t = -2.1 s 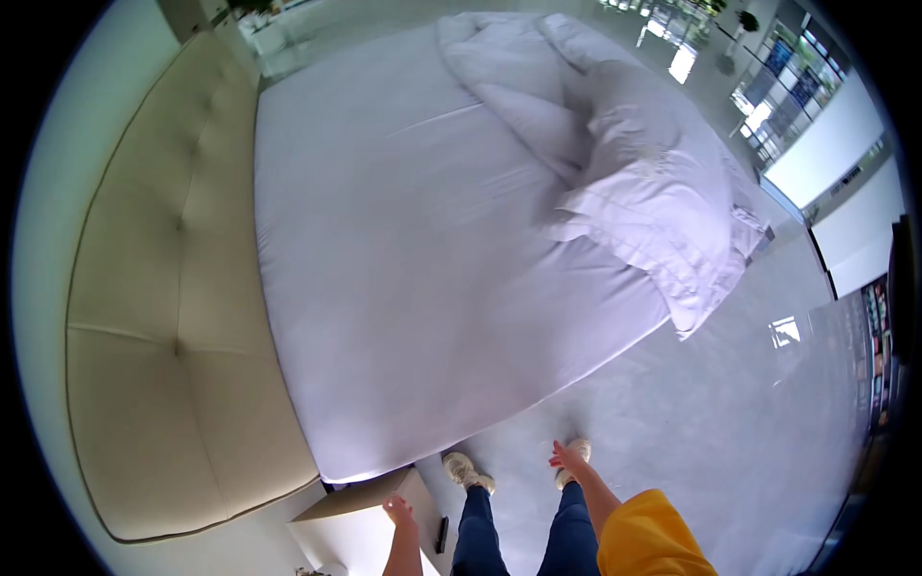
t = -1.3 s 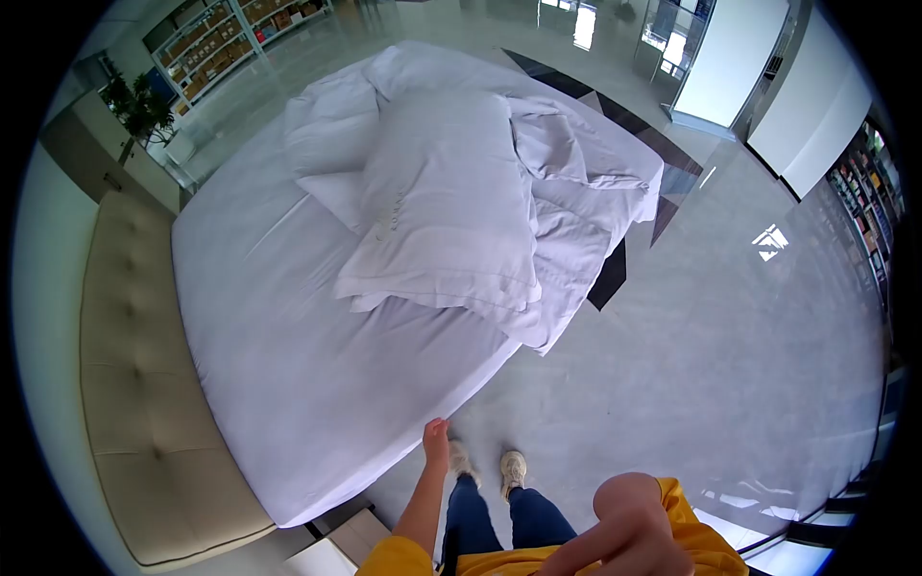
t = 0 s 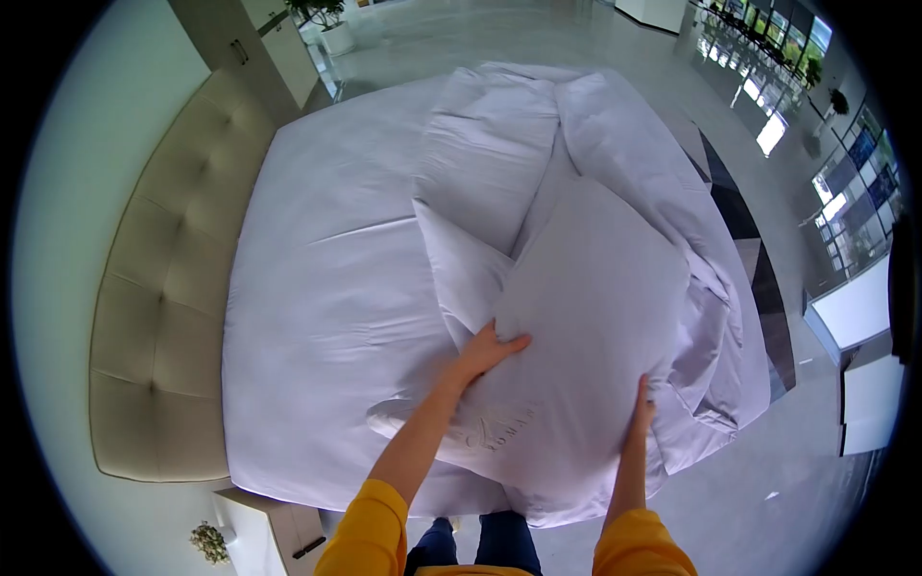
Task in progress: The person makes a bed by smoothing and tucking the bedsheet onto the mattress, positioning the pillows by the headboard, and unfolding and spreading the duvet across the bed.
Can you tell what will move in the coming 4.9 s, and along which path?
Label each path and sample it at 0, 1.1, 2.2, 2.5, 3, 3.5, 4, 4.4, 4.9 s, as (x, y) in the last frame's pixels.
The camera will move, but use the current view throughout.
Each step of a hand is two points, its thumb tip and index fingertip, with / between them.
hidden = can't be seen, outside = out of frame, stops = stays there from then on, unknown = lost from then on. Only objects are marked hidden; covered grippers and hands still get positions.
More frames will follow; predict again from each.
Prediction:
lavender pillow: (573, 338) (204, 384) (242, 363) (253, 366) (256, 369) (243, 361) stops
left hand: (531, 338)/(514, 319) (158, 404)/(163, 401) (206, 392)/(204, 391) (214, 421)/(220, 425) (224, 453)/(228, 450) (212, 442)/(208, 440) (223, 423)/(211, 410) (232, 451)/(216, 446) (411, 527)/(406, 503)
right hand: (644, 377)/(645, 382) (210, 389)/(229, 380) (259, 399)/(281, 404) (293, 434)/(314, 443) (312, 472)/(324, 473) (279, 419)/(305, 414) (287, 454)/(306, 441) (345, 514)/(372, 503) outside

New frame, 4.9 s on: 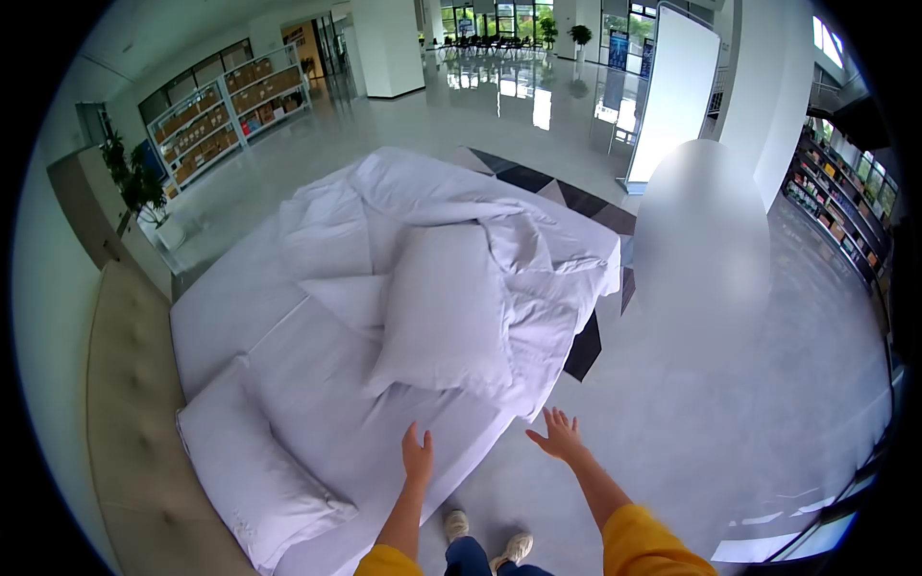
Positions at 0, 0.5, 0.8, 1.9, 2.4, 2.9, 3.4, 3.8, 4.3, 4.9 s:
lavender pillow: (447, 310) (447, 310) (444, 300) (621, 175) (714, 174) (712, 135) (661, 116) (617, 117) (542, 93) (451, 76)
left hand: (426, 433)/(409, 422) (404, 307)/(377, 302) (402, 299)/(383, 303) (548, 211)/(536, 212) (679, 176)/(668, 179) (703, 130)/(687, 120) (666, 118)/(658, 105) (609, 107)/(602, 101) (540, 88)/(532, 86) (452, 70)/(445, 69)
right hand: (526, 433)/(546, 407) (489, 318)/(510, 301) (477, 286)/(497, 285) (688, 180)/(690, 179) (759, 198)/(756, 198) (744, 162)/(753, 166) (686, 122)/(688, 120) (633, 104)/(634, 104) (557, 84)/(558, 83) (462, 64)/(462, 65)

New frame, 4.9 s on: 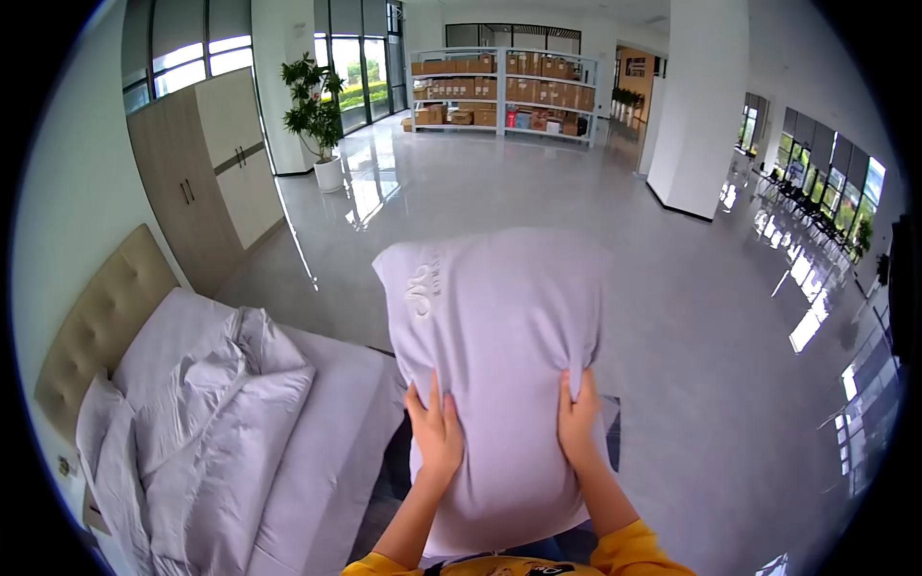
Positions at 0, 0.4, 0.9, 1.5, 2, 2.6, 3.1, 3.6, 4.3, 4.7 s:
lavender pillow: (501, 382) (464, 233) (367, 181) (278, 181) (197, 231) (147, 277) (138, 292) (141, 292) (139, 311) (138, 324)
left hand: (445, 401)/(433, 375) (433, 262)/(425, 245) (353, 207)/(344, 198) (270, 197)/(264, 193) (194, 233)/(189, 232) (148, 266)/(144, 268) (133, 279)/(129, 280) (132, 280)/(127, 280) (130, 297)/(129, 298) (139, 309)/(138, 310)
right hand: (564, 379)/(569, 378) (511, 246)/(513, 247) (398, 180)/(399, 182) (296, 173)/(297, 175) (202, 209)/(202, 210) (144, 255)/(145, 256) (135, 275)/(136, 276) (149, 272)/(151, 274) (144, 299)/(146, 300) (145, 319)/(150, 321)

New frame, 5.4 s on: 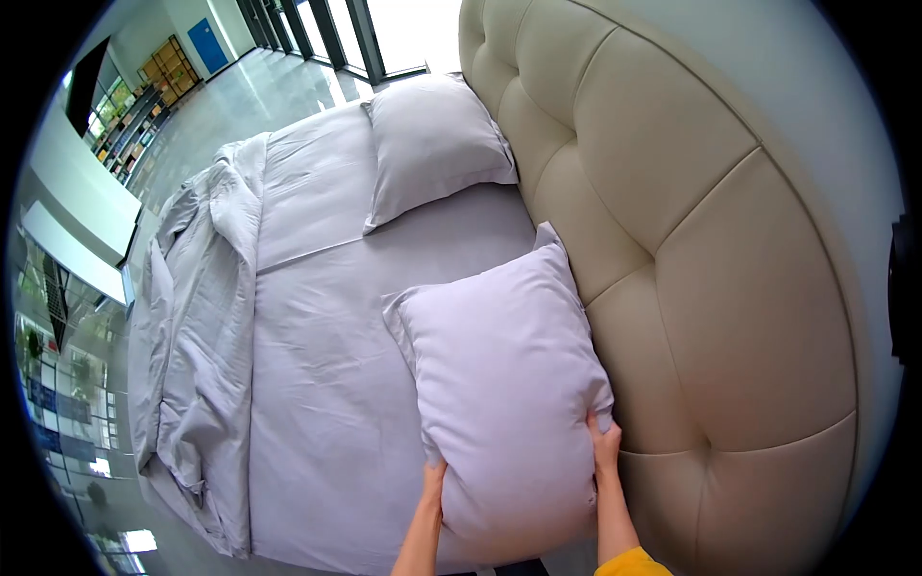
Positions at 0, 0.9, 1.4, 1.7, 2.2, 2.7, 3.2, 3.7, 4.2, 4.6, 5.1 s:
lavender pillow: (504, 396) (487, 380) (490, 382) (483, 378) (493, 379) (495, 385) (503, 392) stops
lavender duvet: (202, 338) (202, 338) (202, 338) (202, 338) (202, 338) (202, 338) (202, 338) (202, 338) (202, 338) (202, 338) (199, 393)
left hand: (445, 450)/(444, 445) (420, 477)/(425, 487) (429, 516)/(425, 520) (404, 456)/(396, 451) (431, 422)/(426, 419) (441, 496)/(450, 504) (429, 559)/(420, 554) (260, 557)/(246, 555) (181, 513)/(170, 510) (180, 490)/(173, 486) (193, 478)/(193, 475)
right hand: (590, 411)/(596, 410) (595, 458)/(592, 467) (603, 484)/(604, 492) (584, 422)/(595, 414) (594, 388)/(592, 401) (612, 467)/(610, 470) (575, 537)/(579, 540) (413, 546)/(426, 549) (188, 507)/(188, 481) (162, 483)/(160, 457) (173, 455)/(164, 437)

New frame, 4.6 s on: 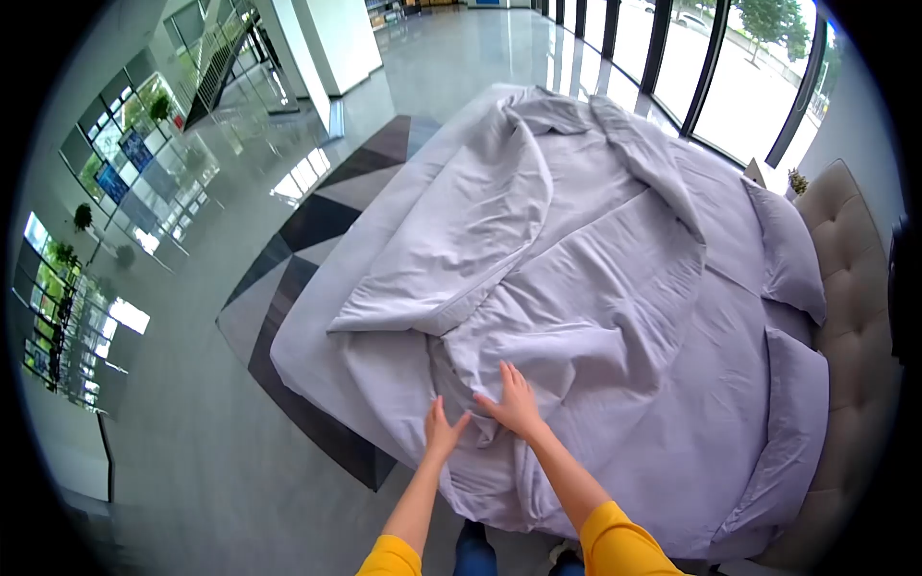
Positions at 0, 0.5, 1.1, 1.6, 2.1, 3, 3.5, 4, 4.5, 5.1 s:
lavender duvet: (533, 288) (512, 302) (535, 285) (618, 328) (653, 370) (614, 377) (595, 371) (555, 345) (555, 345) (546, 307)
left hand: (468, 416)/(436, 398) (489, 404)/(487, 399) (597, 432)/(598, 425) (724, 496)/(725, 493) (741, 536)/(743, 533) (669, 526)/(657, 523) (628, 526)/(618, 524) (565, 551)/(546, 544) (369, 517)/(343, 499) (322, 378)/(308, 354)
right hand: (479, 401)/(506, 364) (459, 356)/(468, 327) (627, 356)/(630, 348) (784, 455)/(788, 446) (791, 510)/(793, 504) (737, 532)/(738, 528) (729, 537)/(728, 536) (672, 564)/(674, 572) (459, 490)/(469, 479) (412, 370)/(438, 365)

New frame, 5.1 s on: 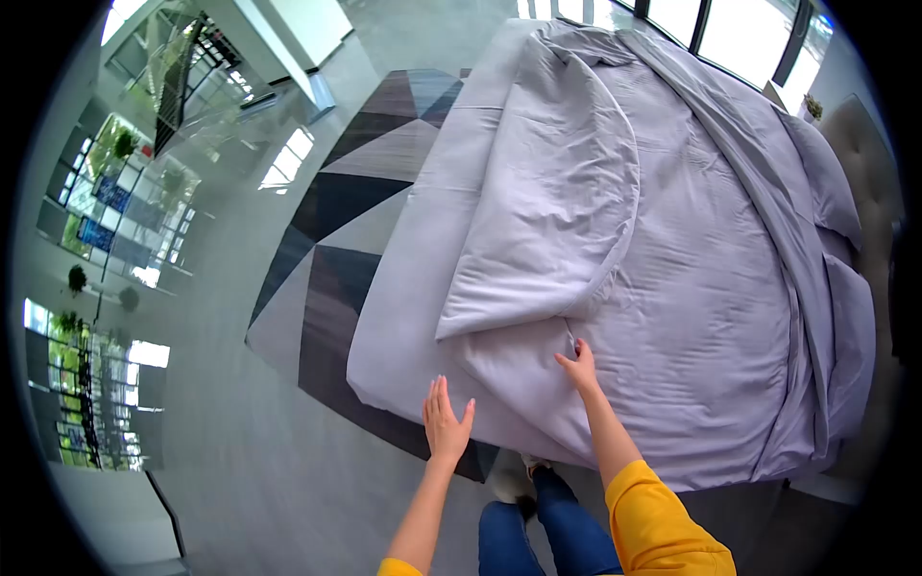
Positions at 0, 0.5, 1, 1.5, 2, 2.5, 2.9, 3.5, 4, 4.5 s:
lavender duvet: (641, 252) (655, 267) (631, 270) (617, 268) (577, 285) (571, 290) (580, 288) (599, 299) (627, 266) (627, 266)
left hand: (473, 403)/(444, 378) (434, 290)/(434, 289) (416, 313)/(405, 306) (379, 256)/(377, 262) (334, 300)/(329, 302) (343, 312)/(334, 306) (358, 368)/(348, 362) (394, 400)/(399, 407) (424, 430)/(413, 436) (682, 517)/(675, 510)
right hand: (557, 355)/(577, 340) (483, 398)/(488, 395) (470, 326)/(497, 313) (394, 404)/(382, 393) (379, 437)/(370, 422) (393, 430)/(393, 413) (471, 426)/(469, 428) (569, 458)/(564, 460) (567, 502)/(561, 508) (700, 558)/(693, 561)

